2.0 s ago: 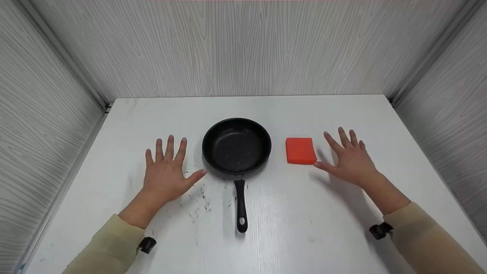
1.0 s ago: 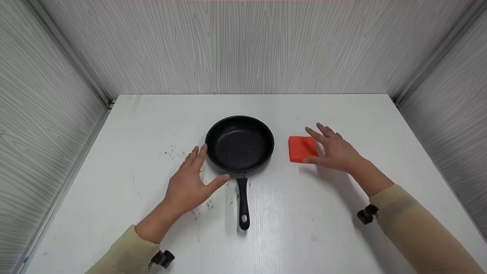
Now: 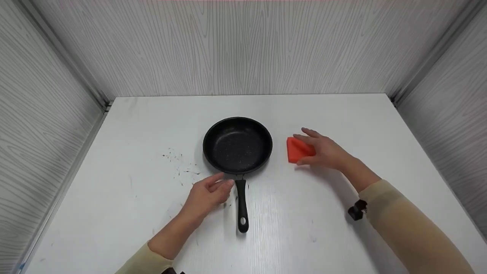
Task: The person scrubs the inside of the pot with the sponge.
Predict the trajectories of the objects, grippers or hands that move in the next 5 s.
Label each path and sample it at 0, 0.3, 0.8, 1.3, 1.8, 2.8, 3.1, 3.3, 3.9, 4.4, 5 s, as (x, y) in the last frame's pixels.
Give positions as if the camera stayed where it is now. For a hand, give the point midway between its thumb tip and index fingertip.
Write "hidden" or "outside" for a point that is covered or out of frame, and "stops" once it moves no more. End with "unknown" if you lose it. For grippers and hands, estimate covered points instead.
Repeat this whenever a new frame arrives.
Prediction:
orange sponge: (301, 150) (301, 150) (301, 150) (301, 150) (301, 150) (293, 141) (289, 141) (285, 141) (269, 151) (263, 155) (254, 159)
left hand: (225, 175) (233, 176) (240, 181) (242, 181) (246, 183) stops
right hand: (292, 146) (291, 147) (290, 149) (292, 147) (292, 148) (287, 140) (283, 140) (278, 141) (262, 152) (255, 156) (245, 158)

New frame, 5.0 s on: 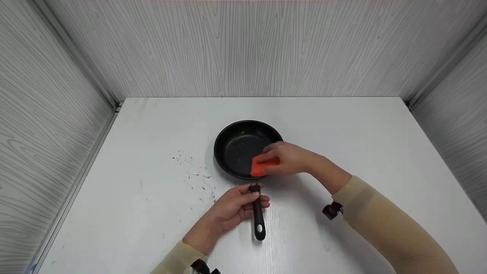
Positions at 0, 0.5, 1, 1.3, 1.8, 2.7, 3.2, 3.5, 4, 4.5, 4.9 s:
orange sponge: (266, 164) (260, 166) (252, 168) (248, 168) (243, 167) (234, 164) (230, 160) (229, 157) (228, 154) (226, 149) (227, 148)
right hand: (257, 163) (251, 165) (243, 167) (239, 166) (233, 164) (224, 158) (220, 156) (219, 155) (218, 150) stops

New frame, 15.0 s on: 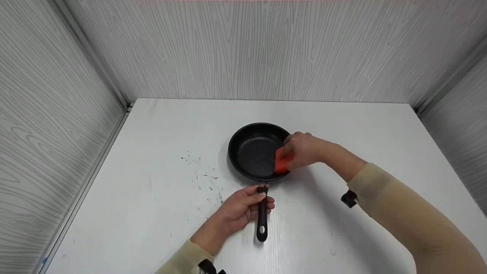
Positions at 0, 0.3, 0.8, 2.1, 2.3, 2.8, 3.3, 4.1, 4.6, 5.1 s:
orange sponge: (286, 159) (285, 161) (282, 164) (271, 167) (270, 167) (265, 167) (256, 164) (247, 156) (246, 152) (247, 150)
right hand: (282, 158) (282, 159) (278, 161) (267, 165) (265, 165) (260, 164) (250, 162) (241, 155) (240, 151) (241, 150)

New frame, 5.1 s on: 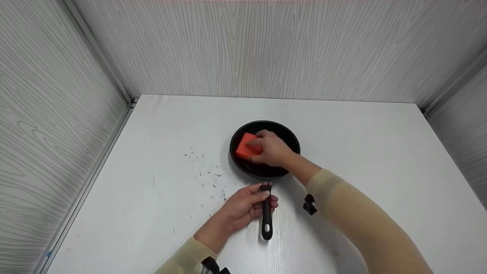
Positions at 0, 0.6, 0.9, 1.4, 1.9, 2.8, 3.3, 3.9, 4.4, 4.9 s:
orange sponge: (250, 148) (254, 147) (256, 146) (260, 145) (265, 145) (270, 149) (272, 152) (271, 158) (266, 162) (261, 162)
right hand: (244, 148) (249, 147) (251, 146) (255, 145) (259, 145) (265, 149) (267, 154) (267, 158) (262, 162) (257, 163)

